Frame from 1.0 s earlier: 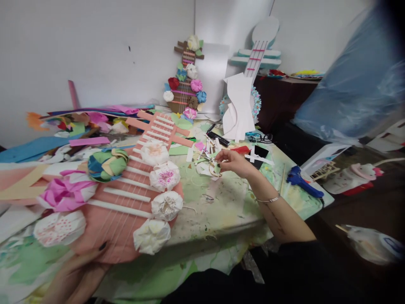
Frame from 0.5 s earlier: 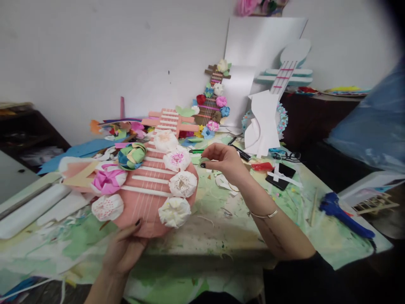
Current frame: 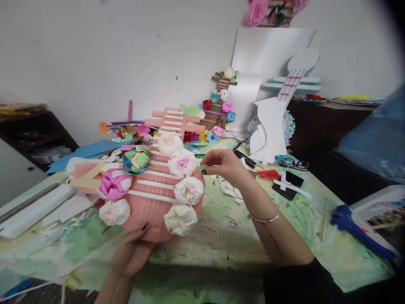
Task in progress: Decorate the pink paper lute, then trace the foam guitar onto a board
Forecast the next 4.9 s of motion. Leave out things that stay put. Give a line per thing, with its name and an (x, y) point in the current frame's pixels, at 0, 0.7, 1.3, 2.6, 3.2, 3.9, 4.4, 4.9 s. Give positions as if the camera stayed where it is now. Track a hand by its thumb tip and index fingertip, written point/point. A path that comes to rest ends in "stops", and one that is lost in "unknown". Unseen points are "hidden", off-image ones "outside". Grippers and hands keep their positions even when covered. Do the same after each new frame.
pink paper lute with flowers: (158, 176) (159, 176) (158, 175) (158, 173) (159, 173) (167, 176) (169, 174) (171, 174)
small green paper leaf: (201, 170) (201, 166) (200, 172) (204, 172) (204, 172) (216, 170) (225, 190) (221, 194)
left hand: (147, 225)/(147, 211) (149, 224)/(149, 209) (150, 226)/(151, 206) (152, 224)/(151, 213) (150, 223)/(149, 216) (154, 211)/(155, 200) (152, 188)/(157, 186) unknown
right hand: (203, 173)/(203, 165) (208, 167)/(201, 156) (204, 174)/(204, 171) (206, 174)/(208, 170) (208, 176)/(207, 171) (221, 171)/(217, 166) (230, 194)/(226, 189) (224, 194)/(222, 189)

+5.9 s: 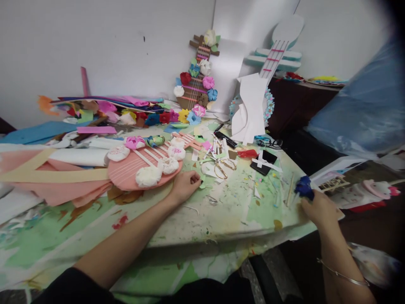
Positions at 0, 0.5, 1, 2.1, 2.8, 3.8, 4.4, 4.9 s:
small green paper leaf: (202, 182) hidden hidden (191, 161) (186, 165) stops
blue hot glue gun: (304, 187) (326, 189) (318, 158) (225, 155) (216, 164) (216, 165) (219, 163) (216, 165)
left hand: (201, 182)/(200, 182) (202, 181)/(200, 182) (200, 178)/(198, 179) (196, 168)/(196, 165) (191, 170)/(183, 169) (193, 172)/(183, 173) (192, 171)/(185, 170) (192, 173)/(187, 170)
right hand: (305, 196)/(312, 187) (319, 197)/(323, 195) (296, 167)/(299, 160) (218, 164)/(218, 166) (210, 174)/(207, 169) (210, 175)/(209, 173) (212, 173)/(208, 167) (211, 176)/(209, 172)

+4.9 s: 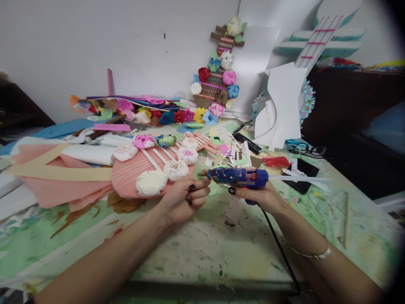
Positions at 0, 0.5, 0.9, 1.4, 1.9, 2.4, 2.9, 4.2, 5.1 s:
small green paper leaf: (197, 175) (196, 173) (196, 174) (196, 174) (199, 177) (200, 178) (200, 176) (212, 174) (227, 171)
blue hot glue gun: (239, 178) (241, 176) (242, 176) (242, 177) (239, 179) (239, 180) (249, 174) (252, 179) (280, 178)
left hand: (205, 184)/(198, 180) (204, 181)/(201, 176) (203, 182)/(199, 177) (203, 182)/(200, 177) (206, 187)/(198, 184) (209, 188)/(200, 185) (208, 184)/(206, 177) (217, 179)/(205, 177) (114, 176)/(114, 188)
right hand: (231, 192)/(227, 186) (232, 190)/(228, 183) (231, 190)/(231, 187) (232, 191)/(237, 190) (230, 193)/(233, 190) (230, 194)/(235, 190) (234, 185)/(238, 183) (231, 175)/(233, 173) (233, 172)/(233, 169)

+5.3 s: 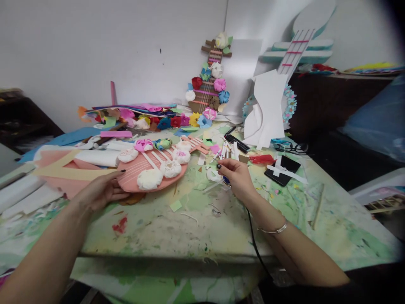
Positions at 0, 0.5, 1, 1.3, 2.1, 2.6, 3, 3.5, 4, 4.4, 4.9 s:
pink paper lute with flowers: (158, 160) (156, 161) (161, 154) (164, 154) (166, 151) (165, 151) (166, 151) (167, 151) (166, 151) (168, 152) (169, 152)
small green paper leaf: (214, 166) (216, 164) (211, 170) (208, 173) (207, 174) (206, 174) (207, 174) (207, 175) (208, 174) (206, 176) (205, 177)
left hand: (129, 175)/(131, 179) (136, 183)/(139, 171) (143, 199)/(141, 183) (145, 200)/(141, 183) (144, 200)/(138, 184) stops
right hand: (217, 168)/(218, 165) (220, 165)/(222, 165) (215, 170)/(217, 171) (213, 173)/(215, 175) (212, 174)/(214, 175) (212, 174)/(215, 176) (212, 175)/(217, 178) (211, 175)/(218, 179) (213, 174)/(216, 173) (207, 176)/(205, 174) (207, 177)/(207, 177)

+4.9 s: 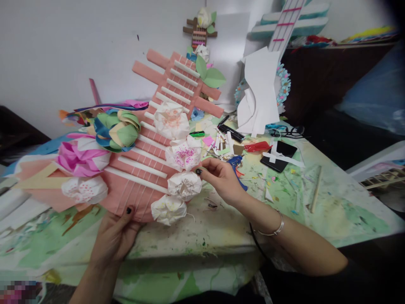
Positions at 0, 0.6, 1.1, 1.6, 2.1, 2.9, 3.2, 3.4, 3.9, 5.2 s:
pink paper lute with flowers: (151, 149) (147, 149) (142, 146) (123, 145) (130, 147) (150, 148) (151, 149) (151, 149) (152, 149) (153, 154)
small green paper leaf: (195, 171) (199, 169) (197, 177) (196, 181) (195, 164) (201, 170) (200, 171) (201, 171) (201, 170) (206, 156)
left hand: (134, 204)/(127, 187) (134, 202)/(124, 186) (131, 201)/(123, 185) (125, 200)/(118, 185) (127, 200)/(118, 184) (136, 203)/(127, 187) (136, 203)/(128, 187) (136, 203)/(129, 188) (136, 202)/(126, 184) (136, 199)/(129, 186)
right hand: (197, 172)/(197, 171) (204, 165)/(203, 165) (221, 150)/(222, 153) (201, 175)/(200, 176) (201, 166)/(198, 167) (202, 162)/(203, 160) (201, 163)/(202, 161) (201, 163)/(202, 160) (202, 163)/(203, 165) (209, 158)/(213, 152)

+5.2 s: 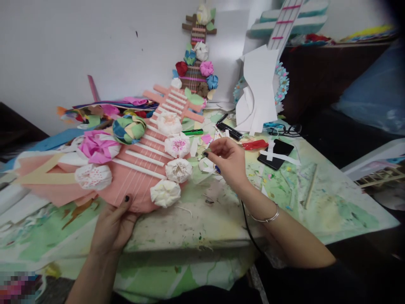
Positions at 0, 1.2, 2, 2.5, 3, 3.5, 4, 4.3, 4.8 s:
pink paper lute with flowers: (151, 150) (140, 162) stops
small green paper leaf: (202, 153) (179, 164) (168, 161) (167, 163) (168, 162) (168, 164) (164, 163) stops
blue hot glue gun: (218, 169) (215, 168) (236, 138) (212, 162) (215, 159) (215, 160) (214, 164) stops
left hand: (134, 194)/(127, 181) (182, 169)/(180, 169) (170, 167)/(164, 168) (169, 167)/(164, 168) (169, 168)/(164, 168) (170, 168)/(164, 169) (165, 169)/(161, 168) stops
right hand: (206, 154)/(210, 149) (200, 167)/(202, 162) (223, 159)/(221, 162) (201, 178)/(215, 189) (202, 175)/(215, 186) (203, 175)/(214, 185) (203, 180)/(215, 188) stops

